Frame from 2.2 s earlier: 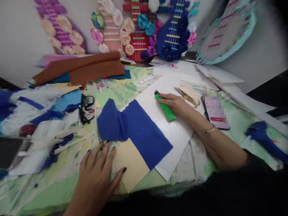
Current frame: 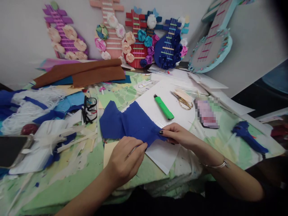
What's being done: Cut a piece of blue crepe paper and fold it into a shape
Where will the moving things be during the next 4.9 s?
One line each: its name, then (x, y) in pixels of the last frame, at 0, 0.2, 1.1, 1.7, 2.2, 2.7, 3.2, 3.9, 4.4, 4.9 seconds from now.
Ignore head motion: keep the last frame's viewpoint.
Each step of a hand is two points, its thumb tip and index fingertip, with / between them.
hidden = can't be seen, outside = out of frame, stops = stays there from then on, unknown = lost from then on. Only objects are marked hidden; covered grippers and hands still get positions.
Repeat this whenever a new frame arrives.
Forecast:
blue crepe paper sheet: (133, 125) (132, 125) (135, 128) (134, 129) (133, 127) (135, 109) (144, 104) (144, 112) (147, 113) (144, 109)
left hand: (141, 150)/(147, 147) (140, 148)/(145, 145) (138, 150)/(143, 151) (137, 151)/(141, 152) (136, 152)/(141, 152) (137, 126)/(131, 121) (156, 122)/(163, 115) (149, 115)/(148, 101) (149, 115)/(144, 97) (148, 114)/(137, 92)
right hand: (159, 132)/(167, 141) (158, 131)/(168, 140) (142, 116)/(146, 119) (139, 114)/(144, 116) (136, 111)/(142, 113) (148, 90)/(151, 100) (158, 92)/(159, 89) (157, 102)/(158, 112) (161, 100)/(160, 105) (162, 100)/(159, 109)

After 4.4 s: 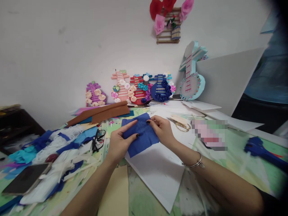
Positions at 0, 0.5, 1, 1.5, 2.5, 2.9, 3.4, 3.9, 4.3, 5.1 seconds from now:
blue crepe paper sheet: (140, 133) (136, 129) (133, 128) (130, 128) (123, 132) (128, 130) (134, 133) (135, 131) (129, 126) (133, 130)
gold-handled scissors: (180, 124) (180, 124) (177, 124) (177, 123) (167, 116) (159, 135) (163, 133) (167, 131) (160, 144) (160, 145)
left hand: (140, 133)/(136, 121) (139, 132)/(132, 118) (136, 130)/(128, 116) (133, 128)/(127, 117) (128, 128)/(128, 120) (130, 127)/(131, 122) (137, 129)/(137, 123) (134, 131)/(134, 124) (130, 128)/(126, 118) (135, 132)/(134, 122)
right hand: (148, 121)/(150, 126) (147, 121)/(149, 129) (173, 122)/(176, 120) (176, 125)/(178, 121) (162, 109)/(158, 115) (149, 126)/(151, 133) (149, 132)/(156, 132) (153, 127)/(155, 130) (147, 146)/(147, 146) (146, 147)/(146, 146)

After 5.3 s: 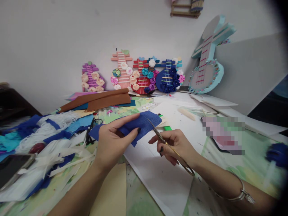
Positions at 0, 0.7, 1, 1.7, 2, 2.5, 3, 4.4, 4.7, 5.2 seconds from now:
blue crepe paper sheet: (135, 125) (135, 125) (135, 124) (135, 124) (135, 124) (136, 124) (136, 123) (143, 128) stops
left hand: (138, 127)/(138, 115) (138, 128)/(138, 115) (138, 127)/(138, 115) (138, 127)/(137, 115) (137, 127)/(137, 114) (138, 128)/(137, 114) (138, 127)/(136, 113) (147, 133)/(143, 114) stops

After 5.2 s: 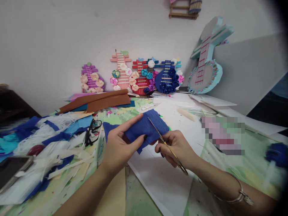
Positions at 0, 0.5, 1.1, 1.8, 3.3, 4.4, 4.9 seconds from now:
blue crepe paper sheet: (142, 129) (142, 128) (146, 131) (146, 131) (139, 130) (144, 135) (144, 135)
left hand: (146, 134)/(142, 115) (146, 134)/(141, 114) (150, 138)/(145, 116) (152, 139)/(147, 117) (137, 125)/(130, 112) (145, 131)/(139, 116) (144, 131)/(139, 116)
right hand: (151, 151)/(153, 150) (151, 147)/(154, 149) (152, 148)/(165, 152) (151, 147)/(163, 151) (150, 145)/(158, 151) (154, 146)/(160, 148) (152, 151)/(160, 148)

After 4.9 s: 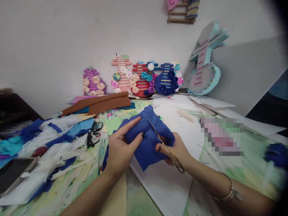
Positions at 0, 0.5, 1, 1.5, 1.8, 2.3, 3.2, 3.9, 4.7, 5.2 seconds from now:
blue crepe paper sheet: (144, 136) (144, 136) (144, 136) (145, 135) (145, 136) (145, 136) (131, 133) (135, 146) (136, 137) (138, 144)
gold-handled scissors: (165, 146) (164, 146) (165, 145) (166, 145) (166, 146) (165, 145) (169, 137) (178, 138) (171, 146) (169, 143)
left hand: (144, 132)/(139, 118) (144, 132)/(139, 119) (144, 133)/(139, 119) (145, 134)/(141, 120) (146, 134)/(141, 119) (145, 134)/(142, 119) (131, 121)/(126, 112) (141, 131)/(140, 122) (139, 133)/(142, 124) (142, 134)/(143, 123)
right hand: (152, 151)/(159, 149) (152, 151)/(160, 148) (154, 147)/(162, 151) (153, 148)/(159, 149) (151, 152)/(159, 149) (151, 152)/(159, 149) (156, 135)/(161, 134) (171, 147)/(171, 144) (168, 154)/(165, 153) (163, 150)/(163, 148)

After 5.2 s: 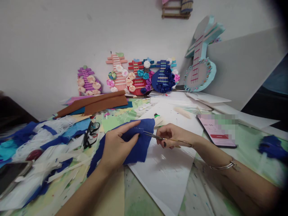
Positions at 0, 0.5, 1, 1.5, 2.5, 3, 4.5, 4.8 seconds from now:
blue crepe paper sheet: (135, 143) (136, 151) (136, 152) (136, 153) (136, 154) (137, 154) (137, 154) (135, 147)
left hand: (138, 132)/(139, 121) (145, 139)/(146, 126) (146, 140)/(147, 127) (147, 141)/(147, 127) (147, 141)/(148, 128) (148, 141)/(148, 128) (149, 142)/(148, 128) (145, 135)/(144, 127)
right hand: (160, 147)/(160, 145) (159, 147)/(158, 146) (160, 151)/(156, 148) (159, 149)/(157, 148) (160, 149)/(157, 148) (160, 151)/(157, 148) stops

